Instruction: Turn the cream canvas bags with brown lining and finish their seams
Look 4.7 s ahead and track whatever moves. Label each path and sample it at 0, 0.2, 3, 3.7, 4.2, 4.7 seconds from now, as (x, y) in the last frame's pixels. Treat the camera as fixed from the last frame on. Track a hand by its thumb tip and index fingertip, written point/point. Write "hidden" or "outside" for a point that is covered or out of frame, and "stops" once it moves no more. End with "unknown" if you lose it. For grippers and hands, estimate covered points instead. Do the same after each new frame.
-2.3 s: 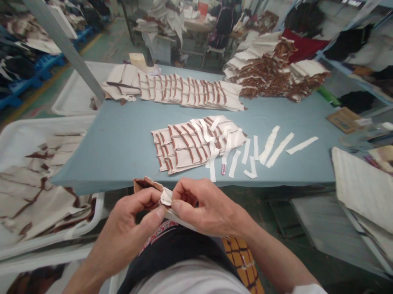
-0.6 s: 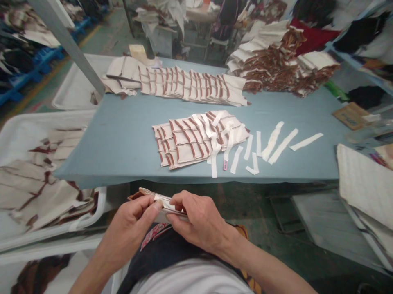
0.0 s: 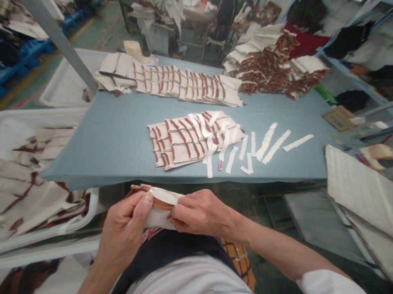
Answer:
cream canvas bag with brown lining: (161, 211) (161, 207) hidden hidden (167, 167) (171, 181)
white fabric strip: (195, 124) (195, 124) (195, 124) (194, 120) (183, 129) (186, 174)
right hand: (171, 216)/(181, 225) (169, 212)/(178, 205) (192, 123)/(196, 120) (188, 117)/(190, 115) (188, 119)/(192, 133) (186, 151)/(187, 169)

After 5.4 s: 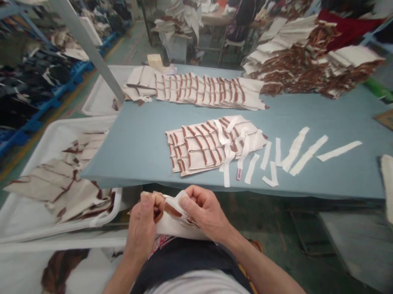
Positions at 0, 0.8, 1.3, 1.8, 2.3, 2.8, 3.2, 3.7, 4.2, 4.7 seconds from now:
cream canvas bag with brown lining: (174, 220) (168, 219) (169, 213) (171, 209) (166, 201) (158, 203) (164, 198) (180, 222) (182, 235) (181, 244)
white fabric strip: (179, 201) (178, 210) (179, 201) (181, 197) (180, 200) (175, 208) (176, 202) (188, 209) (188, 227) (191, 244)
left hand: (145, 189)/(158, 219) (162, 200)/(171, 210) unknown
right hand: (177, 197)/(182, 208) (166, 211)/(181, 211) (174, 199)/(185, 204) (173, 197)/(185, 200) (168, 198)/(181, 201) (168, 197)/(179, 208) (171, 186)/(180, 199) (195, 187)/(200, 202) (162, 230)/(182, 206) (157, 230)/(192, 209)

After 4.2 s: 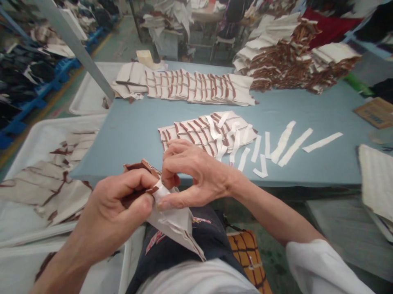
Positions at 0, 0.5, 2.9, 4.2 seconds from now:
cream canvas bag with brown lining: (169, 216) (168, 224) (176, 219) (168, 201)
white fabric strip: (174, 209) (176, 223) (191, 229) (174, 235)
left hand: (150, 194)/(157, 206) (157, 200)/(159, 215) (152, 198)/(162, 207) (163, 197)/(150, 227)
right hand: (148, 211)/(169, 191) (143, 211)/(179, 194) (164, 223)/(184, 208) (173, 205)/(181, 210)

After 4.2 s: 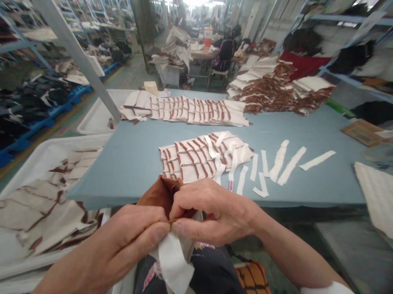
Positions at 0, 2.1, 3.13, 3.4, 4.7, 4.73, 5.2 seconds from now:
cream canvas bag with brown lining: (169, 225) (172, 254) (184, 263) (183, 269) (181, 265) (181, 265) (183, 260)
white fabric strip: (174, 261) (140, 255) (159, 283) (158, 290) outside outside (158, 282)
left hand: (165, 221)/(150, 253) (133, 208)/(135, 209) (167, 210)/(168, 225) (173, 220)/(174, 236) (164, 216)/(167, 231) (163, 217)/(168, 231) (164, 212)/(165, 227)
right hand: (173, 229)/(181, 235) (162, 211)/(180, 211) (171, 222)/(182, 210) (173, 229)/(182, 221) (181, 215)/(181, 225) (180, 216)/(181, 225) (173, 215)/(181, 217)

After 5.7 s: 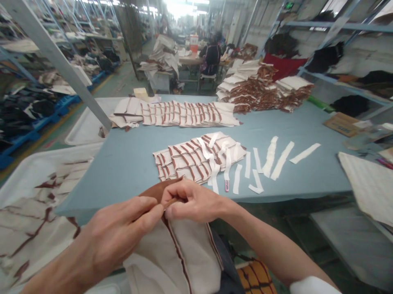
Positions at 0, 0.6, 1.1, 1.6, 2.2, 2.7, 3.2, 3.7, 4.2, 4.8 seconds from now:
cream canvas bag with brown lining: (175, 249) (171, 252) (167, 248) (170, 237) (174, 232) (163, 223) (159, 213) (172, 224) (175, 239) (174, 257)
white fabric strip: (144, 268) (145, 284) hidden hidden hidden hidden (113, 219) hidden hidden hidden
left hand: (151, 214)/(160, 218) (144, 215)/(152, 221) (147, 207)/(158, 212) (153, 192)/(148, 224) (167, 198)/(148, 225) unknown
right hand: (165, 219)/(167, 215) (169, 217)/(169, 218) (154, 220)/(163, 212) (169, 206)/(167, 212) (169, 208)/(173, 211) (162, 215)/(174, 198) (152, 216)/(168, 202) (160, 204)/(175, 196) (150, 227)/(169, 202) (156, 227)/(169, 214)

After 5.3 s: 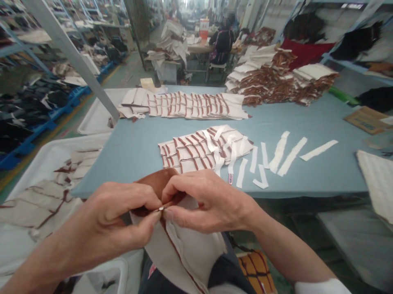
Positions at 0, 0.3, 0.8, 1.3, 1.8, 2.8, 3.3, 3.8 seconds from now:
cream canvas bag with brown lining: (182, 243) (184, 241) (185, 235) (191, 228) (180, 220) (164, 189) (161, 183) (152, 190)
left hand: (153, 206)/(153, 223) (154, 200)/(158, 214) (152, 206)/(167, 206) (152, 208)/(171, 202) (154, 191)/(155, 202) (161, 162)/(143, 181) (137, 162)/(124, 190) (131, 162)/(142, 171)
right hand: (166, 212)/(170, 212) (172, 209)/(178, 209) (170, 204)/(176, 200) (166, 204)/(174, 201) (173, 199)/(175, 198) (157, 172)/(162, 174) (170, 167)/(183, 162) (137, 179)/(161, 170)

